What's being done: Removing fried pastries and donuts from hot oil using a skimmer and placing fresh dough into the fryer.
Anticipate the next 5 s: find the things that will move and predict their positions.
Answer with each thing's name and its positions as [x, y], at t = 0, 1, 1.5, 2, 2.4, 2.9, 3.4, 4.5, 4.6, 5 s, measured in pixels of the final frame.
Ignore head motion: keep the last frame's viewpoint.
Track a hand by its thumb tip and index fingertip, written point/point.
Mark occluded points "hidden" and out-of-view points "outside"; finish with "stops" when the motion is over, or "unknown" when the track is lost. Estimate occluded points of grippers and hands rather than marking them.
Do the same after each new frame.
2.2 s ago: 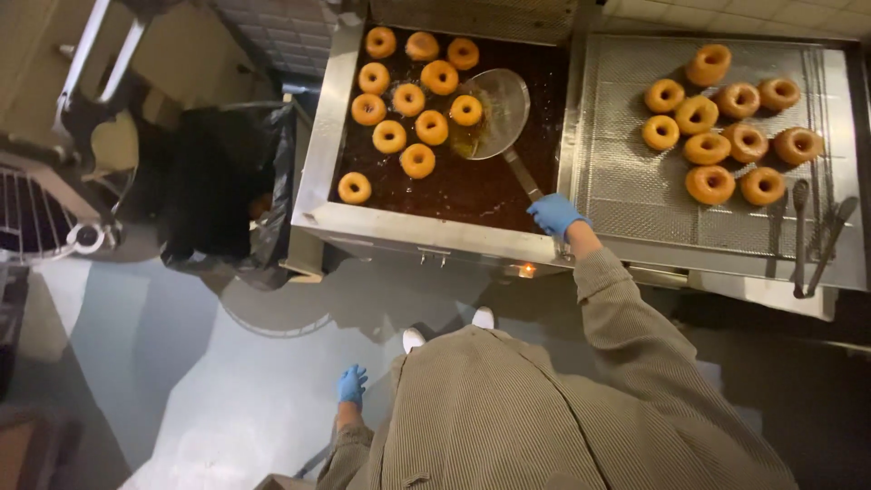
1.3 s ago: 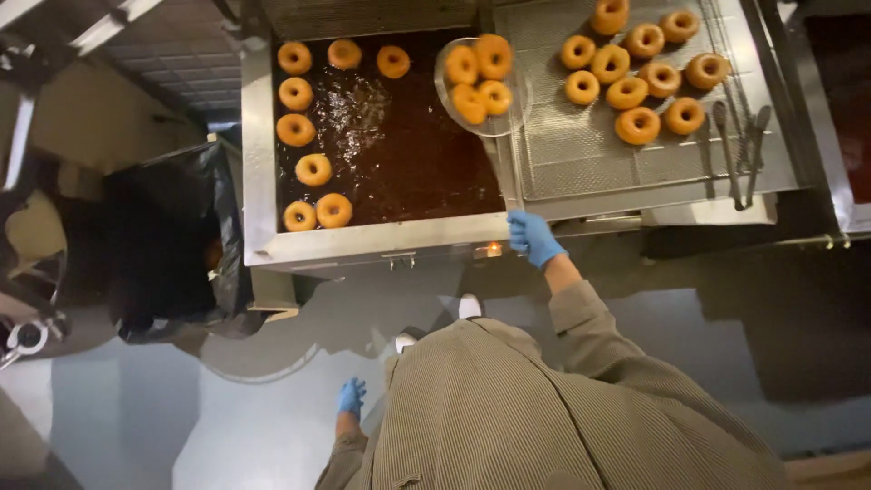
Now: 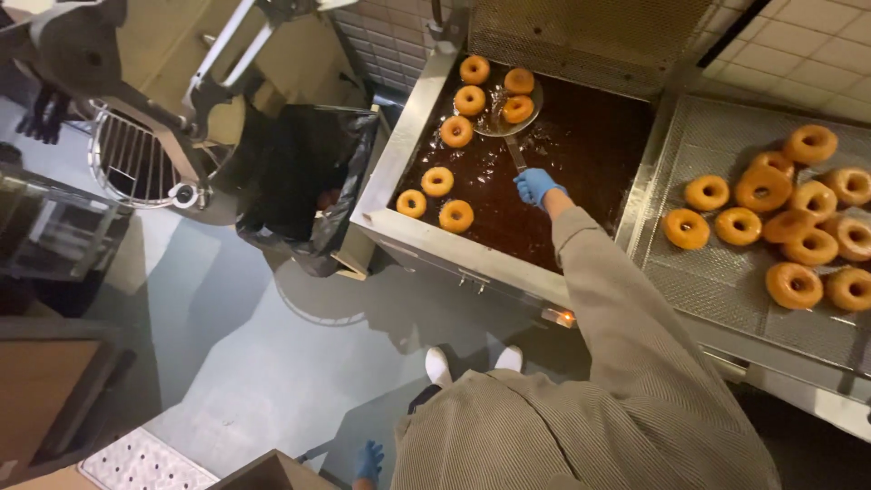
wire mesh skimmer: [509, 122] [711, 257] [568, 212] [441, 214] [436, 191] [462, 213] [458, 171] outside outside outside
ring donut: [517, 109] [740, 266] hidden hidden hidden hidden hidden hidden hidden hidden
ring donut: [519, 82] [818, 276] hidden hidden hidden hidden hidden hidden hidden hidden
ring donut: [474, 69] [786, 214] hidden hidden hidden hidden hidden hidden hidden hidden
ring donut: [470, 99] [749, 227] hidden hidden hidden hidden hidden hidden hidden hidden
ring donut: [456, 131] [456, 131] [456, 131] [456, 131] [413, 141] [438, 171] [448, 105] hidden hidden hidden
ring donut: [437, 181] [437, 181] [437, 181] [431, 185] [421, 154] [440, 179] [459, 135] hidden hidden hidden
ring donut: [456, 215] [456, 215] [456, 215] [410, 218] [387, 188] [414, 214] [418, 170] hidden hidden hidden
ring donut: [411, 203] [411, 203] [411, 203] [411, 203] [411, 203] [411, 203] [429, 125] hidden hidden hidden
left hand: [370, 431]/[378, 431] [372, 326]/[373, 328] [363, 356]/[366, 357] [345, 378]/[353, 379] [338, 368]/[345, 370] [349, 373]/[355, 375] [350, 374]/[358, 375] [390, 341]/[390, 348] [396, 349]/[396, 354] [408, 353]/[409, 359]
right hand: [519, 176]/[516, 179] [638, 331]/[637, 339] [579, 315]/[581, 324] [485, 282]/[482, 293] [485, 284]/[482, 294] [494, 293]/[492, 300] [483, 282]/[480, 292] [864, 367]/[865, 376] outside outside

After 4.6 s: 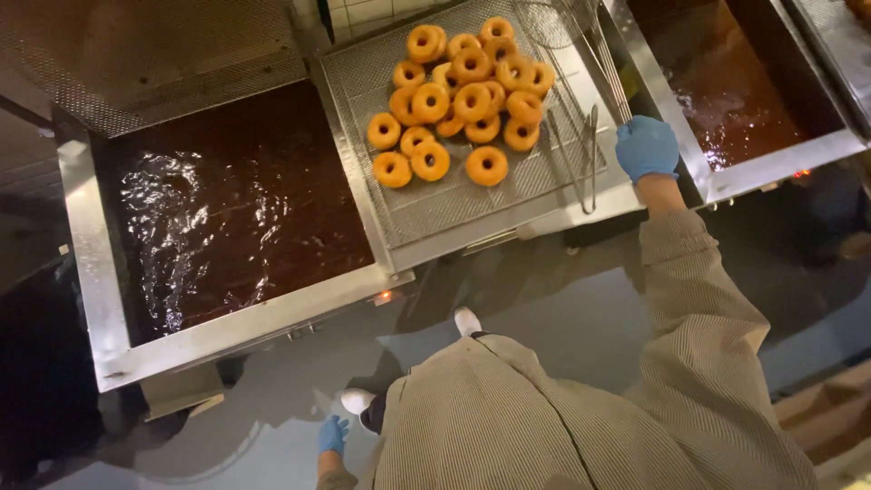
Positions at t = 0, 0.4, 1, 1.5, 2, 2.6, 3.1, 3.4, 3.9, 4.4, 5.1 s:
wire mesh skimmer: [582, 30] [536, 33] [532, 43] [473, 101] [473, 101] hidden hidden hidden hidden hidden hidden
metal baking tray: hidden hidden hidden hidden hidden hidden hidden hidden outside [862, 204] outside
left hand: [335, 407]/[343, 408] [346, 402]/[353, 404] [376, 378]/[371, 377] [460, 310]/[458, 292] [535, 322]/[522, 317] [783, 281]/[764, 277] outside outside outside/[864, 197] [810, 213]/[800, 223] [809, 283]/[801, 302]
right hand: [620, 125]/[622, 132] [613, 120]/[616, 98] [582, 136]/[599, 117] [592, 293]/[619, 266] [784, 419]/[793, 409] outside outside outside outside [869, 270]/[862, 271] outside

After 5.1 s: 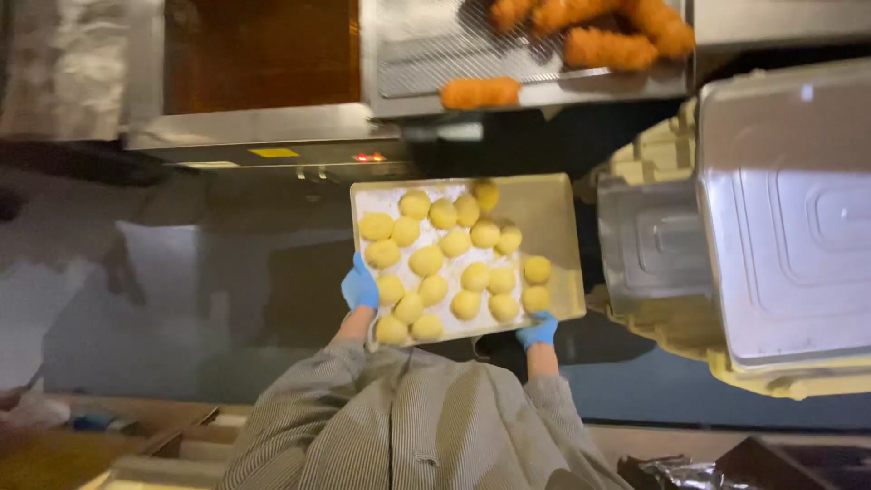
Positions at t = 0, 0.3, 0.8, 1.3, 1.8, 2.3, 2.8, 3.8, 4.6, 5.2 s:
metal baking tray: [467, 256] [399, 288] [243, 272] [197, 257] [197, 262] [199, 270] [202, 275] [232, 271] [224, 266] [231, 269]
yellow dough ball: [536, 298] [432, 334] [131, 275] outside outside outside outside stops
yellow dough ball: [536, 269] [470, 290] [291, 226] [197, 190] [186, 190] [194, 193] [198, 196] [230, 101] [178, 97] hidden
yellow dough ball: [508, 240] [429, 263] [234, 229] [153, 216] [153, 221] [162, 223] [167, 226] [199, 218] [155, 173] [176, 96]
yellow dough ball: [485, 234] [410, 259] [237, 245] [177, 242] [178, 249] [187, 251] [193, 254] [222, 245] [211, 244] [221, 244]
yellow dough ball: [501, 279] [436, 308] [294, 270] [228, 234] [224, 231] [230, 235] [234, 239] [261, 233] [249, 230] [259, 228]
yellow dough ball: [504, 308] [443, 341] [316, 289] [254, 239] [248, 230] [253, 234] [254, 237] [281, 235] [269, 228] [278, 227]
yellow dough ball: [485, 196] [404, 217] [200, 211] [137, 231] [137, 247] [148, 248] [158, 251] [189, 239] [178, 241] [187, 242]
yellow dough ball: [465, 210] [385, 237] [199, 243] [149, 256] [151, 270] [161, 270] [168, 273] [198, 261] [188, 263] [199, 263]
yellow dough ball: [475, 276] [406, 311] [268, 292] [219, 263] [219, 262] [225, 263] [228, 268] [254, 262] [245, 258] [255, 257]
yellow dough ball: [455, 242] [377, 276] [222, 283] [181, 277] [184, 284] [192, 284] [196, 289] [224, 279] [216, 279] [226, 277]
yellow dough ball: [442, 214] [359, 247] [183, 270] [146, 283] [151, 294] [160, 295] [166, 298] [196, 287] [187, 287] [198, 287]
yellow dough ball: [465, 305] [400, 344] [281, 323] [241, 281] [243, 273] [246, 276] [247, 280] [273, 276] [263, 271] [274, 270]
yellow dough ball: [414, 204] [326, 244] [148, 290] [128, 311] [135, 325] [143, 325] [149, 327] [178, 314] [172, 316] [182, 316]
yellow dough ball: [406, 230] [319, 275] [165, 320] [151, 328] [159, 339] [164, 339] [169, 341] [196, 330] [190, 331] [203, 330]
yellow dough ball: [426, 260] [348, 301] [210, 323] [187, 314] [193, 317] [199, 318] [201, 322] [228, 314] [221, 311] [232, 310]
yellow dough ball: [376, 226] [286, 275] [133, 342] [133, 358] [143, 370] [148, 369] [151, 373] [178, 360] [173, 362] [187, 361]
yellow dough ball: [382, 253] [298, 303] [164, 356] [163, 357] [172, 365] [176, 365] [177, 369] [202, 360] [198, 359] [211, 358]
yellow dough ball: [433, 289] [360, 333] [240, 341] [217, 315] [223, 312] [227, 313] [226, 318] [253, 312] [244, 309] [256, 308]
yellow dough ball: [388, 290] [309, 342] [197, 378] [197, 363] [208, 363] [209, 364] [208, 369] [232, 364] [228, 358] [240, 358]
yellow dough ball: [408, 308] [334, 357] [230, 375] [221, 347] [230, 341] [231, 342] [230, 347] [254, 343] [248, 338] [261, 338]
yellow dough ball: [426, 328] [358, 374] [261, 376] [247, 333] [253, 321] [254, 323] [251, 329] [275, 327] [268, 321] [280, 319]
yellow dough ball: [391, 329] [317, 385] [228, 407] [232, 372] [243, 364] [241, 366] [238, 370] [260, 370] [256, 363] [268, 362]
left hand: [357, 254]/[368, 276] [267, 310]/[286, 325] [151, 376]/[192, 372] [167, 384]/[205, 373] [155, 392]/[193, 375] [154, 391]/[195, 380] [153, 396]/[194, 383] [181, 386]/[222, 382] [177, 388]/[217, 377] [191, 385]/[231, 378]
right hand: [540, 302]/[532, 288] [487, 342]/[473, 331] [348, 270]/[345, 263] [265, 204]/[267, 210] [199, 202]/[204, 179] [194, 123]/[178, 100] [144, 154]/[135, 148] [236, 99]/[231, 87] [192, 185]/[183, 162] [190, 207]/[187, 202]

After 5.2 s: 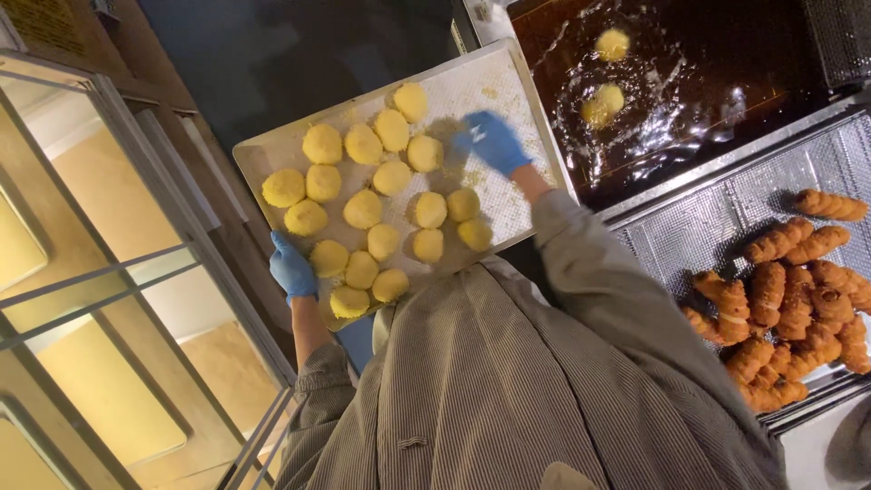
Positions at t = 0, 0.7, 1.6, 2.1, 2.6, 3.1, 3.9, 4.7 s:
metal baking tray: [403, 180] [392, 187] [401, 174] [403, 183] [386, 169] [416, 181] [399, 185] [402, 182]
yellow dough ball: [425, 152] [580, 97] hidden hidden hidden hidden hidden hidden
yellow dough ball: [463, 204] [452, 205] [576, 108] hidden hidden hidden hidden hidden
yellow dough ball: [475, 234] [466, 235] [473, 226] [473, 230] [541, 156] hidden hidden hidden
yellow dough ball: [408, 101] [396, 103] [409, 92] [405, 100] [401, 86] [429, 103] [570, 89] hidden
yellow dough ball: [391, 129] [378, 133] [390, 122] [389, 130] [382, 115] [410, 128] [388, 134] [566, 85]
yellow dough ball: [363, 144] [351, 147] [363, 136] [361, 145] [354, 132] [383, 142] [362, 149] [367, 143]
yellow dough ball: [323, 143] [310, 148] [320, 137] [319, 147] [312, 133] [342, 139] [323, 151] [327, 143]
yellow dough ball: [324, 182] [311, 187] [322, 176] [322, 185] [314, 174] [342, 178] [326, 188] [327, 182]
yellow dough ball: [283, 188] [270, 194] [280, 182] [281, 192] [273, 181] [302, 183] [286, 195] [288, 187]
yellow dough ball: [305, 218] [294, 223] [303, 212] [305, 223] [297, 211] [323, 211] [309, 224] [310, 217]
left hand: [274, 230]/[299, 249] [262, 238]/[290, 256] [272, 228]/[299, 248] [273, 238]/[301, 258] [268, 227]/[294, 244] [292, 227]/[312, 245] [278, 239]/[301, 254] [278, 231]/[304, 253]
right hand: [466, 132]/[468, 114] [579, 93]/[597, 70] [561, 121]/[582, 99] [483, 209]/[487, 186] [528, 164]/[553, 140] [493, 105]/[505, 85] [575, 92]/[584, 81] [559, 66]/[575, 60]

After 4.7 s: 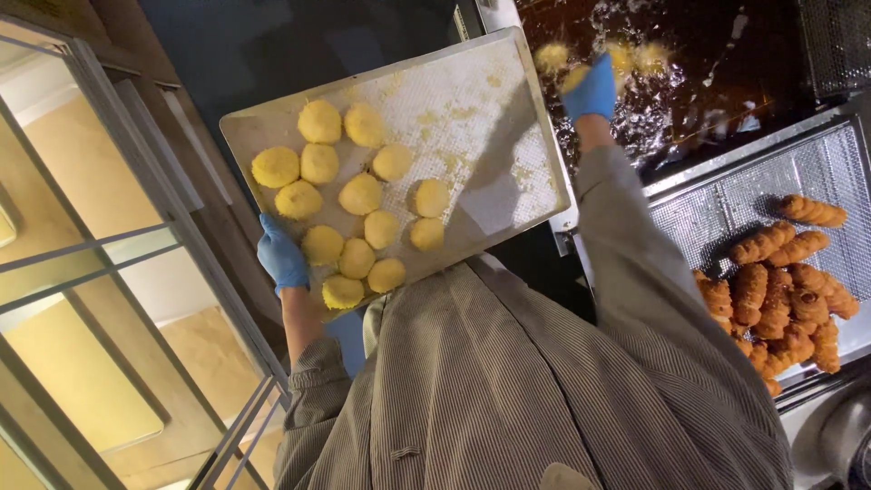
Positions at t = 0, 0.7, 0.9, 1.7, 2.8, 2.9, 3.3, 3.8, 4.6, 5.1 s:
metal baking tray: [399, 169] [410, 158] [406, 165] [398, 165] [420, 152] [411, 154] [416, 158] [421, 159] [479, 170] [439, 154]
yellow dough ball: [430, 197] [469, 164] [598, 85] hidden hidden hidden hidden hidden hidden hidden
yellow dough ball: [392, 162] [403, 150] [399, 156] [454, 122] hidden hidden hidden hidden hidden hidden
yellow dough ball: [363, 124] [377, 110] [371, 119] [365, 118] [394, 110] [454, 85] [625, 50] hidden hidden hidden
yellow dough ball: [426, 234] [435, 226] [432, 230] [422, 231] [444, 219] [440, 218] [442, 222] [455, 224] hidden hidden
yellow dough ball: [320, 121] [333, 105] [328, 115] [320, 113] [345, 98] [335, 100] [341, 106] [349, 105] [420, 102] [599, 28]
yellow dough ball: [318, 163] [330, 148] [326, 157] [318, 155] [343, 140] [334, 144] [338, 148] [344, 146] [408, 142] [364, 134]
yellow dough ball: [359, 193] [369, 181] [365, 189] [358, 188] [382, 174] [374, 176] [376, 180] [381, 182] [436, 182] [401, 170]
yellow dough ball: [275, 166] [285, 149] [281, 159] [273, 157] [299, 143] [289, 145] [295, 150] [301, 147] [369, 134] [321, 133]
yellow dough ball: [298, 200] [306, 185] [304, 194] [295, 192] [320, 178] [312, 180] [316, 185] [320, 183] [378, 171] [341, 170]
yellow dough ball: [381, 229] [389, 218] [386, 224] [377, 223] [401, 211] [393, 211] [395, 216] [399, 218] [446, 219] [417, 207]
yellow dough ball: [321, 245] [328, 231] [326, 239] [318, 237] [342, 225] [335, 226] [337, 230] [341, 228] [388, 219] [358, 218]
yellow dough ball: [357, 257] [362, 246] [360, 253] [351, 252] [375, 238] [369, 240] [370, 245] [372, 245] [415, 241] [390, 234]
yellow dough ball: [386, 275] [391, 264] [390, 271] [381, 271] [404, 257] [399, 258] [401, 262] [401, 265] [439, 264] [418, 255]
yellow dough ball: [343, 291] [347, 278] [346, 285] [337, 285] [361, 272] [355, 275] [358, 277] [357, 276] [394, 269] [374, 267]
left hand: [263, 214]/[289, 238] [272, 199]/[295, 220] [270, 207]/[294, 232] [261, 207]/[285, 228] [286, 191]/[309, 215] [280, 194]/[303, 217] [283, 197]/[305, 220] [285, 195]/[308, 219] [345, 178]/[358, 195] [307, 182]/[324, 202]
right hand: [570, 57]/[586, 52] [465, 174]/[483, 150] [579, 97]/[612, 75] [460, 126]/[477, 112] [390, 120]/[416, 99] [446, 96]/[475, 76] [604, 76]/[627, 57] [453, 230]/[458, 206] [422, 110]/[435, 103] [585, 38]/[611, 10]

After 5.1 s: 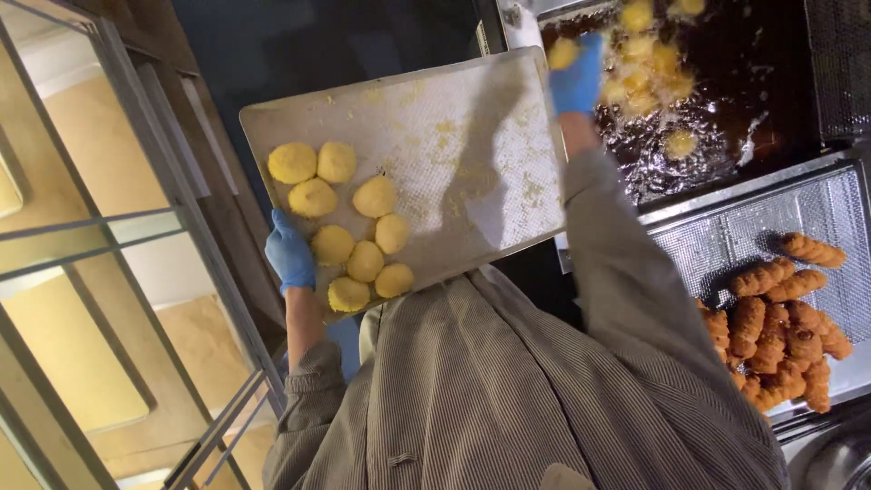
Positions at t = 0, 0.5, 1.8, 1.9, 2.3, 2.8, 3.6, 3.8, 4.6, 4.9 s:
metal baking tray: [412, 180] [418, 183] [438, 182] [435, 176] [447, 181] [460, 188] [450, 186] [450, 193] [446, 203] [417, 209]
yellow dough ball: [374, 196] [376, 201] [407, 197] [479, 150] [654, 81] hidden hidden hidden hidden hidden
yellow dough ball: [293, 162] [300, 162] [322, 153] [322, 143] [330, 151] [346, 158] hidden hidden hidden hidden
yellow dough ball: [313, 197] [316, 197] [335, 190] [335, 182] [345, 188] [352, 196] [352, 195] [344, 210] hidden hidden
yellow dough ball: [392, 233] [392, 237] [405, 239] [408, 230] [416, 233] [421, 244] [422, 237] [420, 240] [414, 251] [439, 241]
yellow dough ball: [332, 245] [332, 244] [347, 239] [347, 232] [357, 237] [369, 241] [363, 241] [360, 248] [359, 252] [336, 263]
yellow dough ball: [365, 260] [363, 263] [377, 260] [377, 253] [385, 256] [395, 262] [392, 261] [388, 268] [385, 273] [366, 282]
yellow dough ball: [393, 280] [390, 283] [402, 283] [400, 277] [411, 280] [417, 286] [415, 284] [411, 290] [409, 297] [390, 305]
yellow dough ball: [348, 294] [345, 294] [356, 289] [356, 282] [365, 286] [373, 290] [371, 291] [367, 297] [365, 302] [344, 312]
left hand: [277, 211]/[298, 229] [280, 208]/[301, 230] [297, 199]/[316, 220] [297, 192]/[316, 216] [309, 197]/[326, 218] [320, 202]/[337, 218] [315, 205]/[333, 225] [311, 210]/[329, 230] [309, 217]/[327, 238] [289, 224]/[308, 245]
right hand: [553, 64]/[575, 38] [394, 147]/[395, 120] [407, 208]/[430, 185] [474, 166]/[503, 144] [624, 96]/[668, 70] [343, 166]/[364, 139] [391, 181]/[393, 154] [344, 222]/[355, 194] [441, 231]/[438, 208] [442, 244]/[465, 213]

